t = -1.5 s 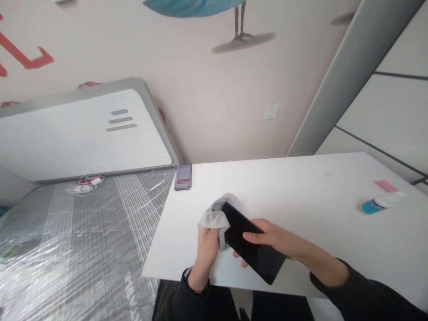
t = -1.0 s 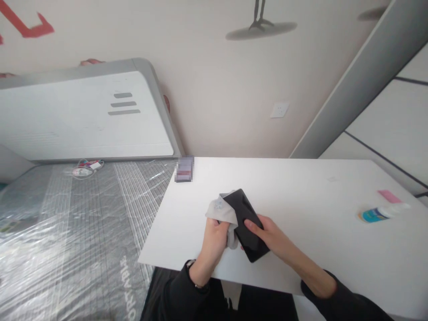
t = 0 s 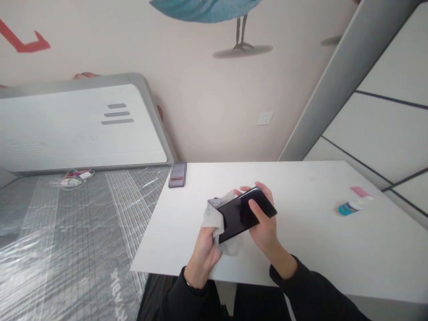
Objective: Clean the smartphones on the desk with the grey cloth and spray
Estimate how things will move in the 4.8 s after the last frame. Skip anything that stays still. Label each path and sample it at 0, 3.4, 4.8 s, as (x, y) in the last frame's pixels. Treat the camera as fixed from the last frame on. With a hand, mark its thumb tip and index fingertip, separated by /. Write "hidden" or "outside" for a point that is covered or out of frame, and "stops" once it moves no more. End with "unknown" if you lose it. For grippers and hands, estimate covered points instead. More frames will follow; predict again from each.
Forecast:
black smartphone: (245, 214) (191, 244) (218, 219)
grey cloth: (216, 219) (184, 270) (208, 236)
lavender smartphone: (215, 216) (215, 216) (249, 237)
clear phone case: hidden (216, 220) (248, 238)
left hand: (225, 216)/(227, 205) (192, 257)/(193, 257) (244, 265)/(233, 234)
right hand: (251, 197)/(258, 184) (209, 227)/(205, 210) (253, 223)/(245, 210)

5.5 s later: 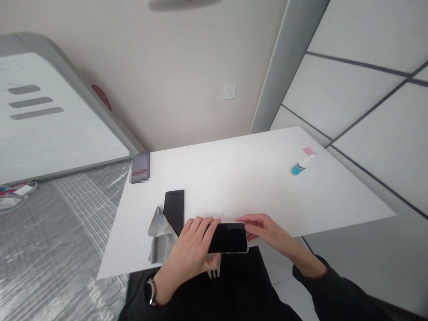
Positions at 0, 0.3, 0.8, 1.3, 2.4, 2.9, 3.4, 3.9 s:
lavender smartphone: (221, 238) (213, 249) (207, 252) (201, 232) (209, 229) (206, 232) (205, 235) (153, 247)
clear phone case: (222, 238) (215, 250) (208, 253) (205, 233) (214, 231) (219, 229) (216, 228) (236, 195)
left hand: (212, 249)/(220, 221) (210, 258)/(214, 226) (201, 258)/(209, 230) (196, 240)/(200, 212) (200, 241)/(204, 200) (212, 249)/(210, 209) (205, 253)/(201, 215) (131, 241)/(172, 217)
right hand: (239, 226)/(231, 224) (233, 242)/(226, 240) (227, 252)/(222, 257) (226, 237)/(213, 226) (222, 236)/(213, 223) (227, 231)/(218, 228) (222, 228)/(215, 228) (235, 182)/(231, 175)

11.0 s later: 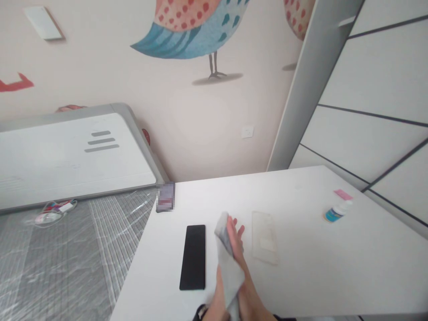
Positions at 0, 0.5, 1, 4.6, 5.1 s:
grey cloth: (229, 263) (239, 246) (247, 234) hidden (239, 250)
lavender smartphone: hidden (256, 268) (255, 255) (256, 309) (243, 299)
left hand: (253, 252)/(245, 230) (267, 267)/(249, 222) (275, 284)/(257, 235) outside/(270, 299) (236, 250)/(246, 241)

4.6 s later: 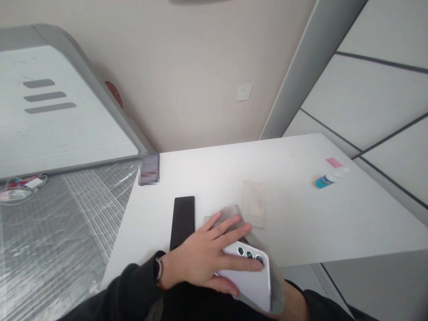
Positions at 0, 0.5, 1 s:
grey cloth: hidden (230, 227) (227, 202)
lavender smartphone: (244, 275) (231, 267) (233, 247)
left hand: (238, 296)/(258, 267) (226, 223)/(236, 212) (223, 220)/(243, 215)

